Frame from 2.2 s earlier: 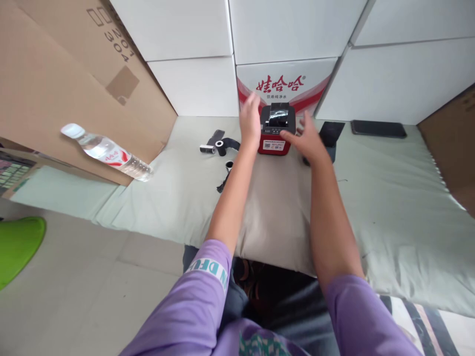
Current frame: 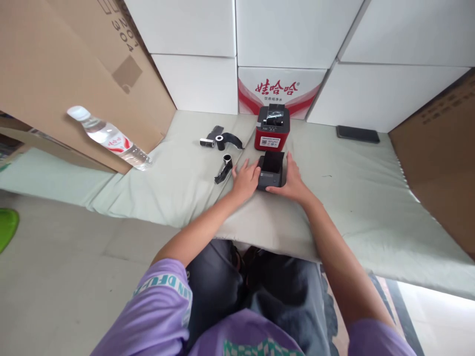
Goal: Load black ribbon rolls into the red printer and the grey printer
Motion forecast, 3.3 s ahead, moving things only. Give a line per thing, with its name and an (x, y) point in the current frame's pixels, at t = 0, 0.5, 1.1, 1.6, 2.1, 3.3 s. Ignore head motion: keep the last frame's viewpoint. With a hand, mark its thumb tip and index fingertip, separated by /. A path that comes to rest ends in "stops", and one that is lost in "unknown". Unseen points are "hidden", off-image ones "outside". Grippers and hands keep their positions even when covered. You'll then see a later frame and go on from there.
left hand: (257, 168)/(260, 162) (263, 179)/(261, 166) (253, 167)/(258, 166) (255, 158)/(264, 153) (255, 160)/(265, 160) (259, 166)/(266, 165)
right hand: (262, 191)/(286, 153) (263, 195)/(283, 152) (262, 194)/(282, 153) (263, 195)/(285, 151) (264, 196)/(285, 150) (280, 171)/(295, 146)

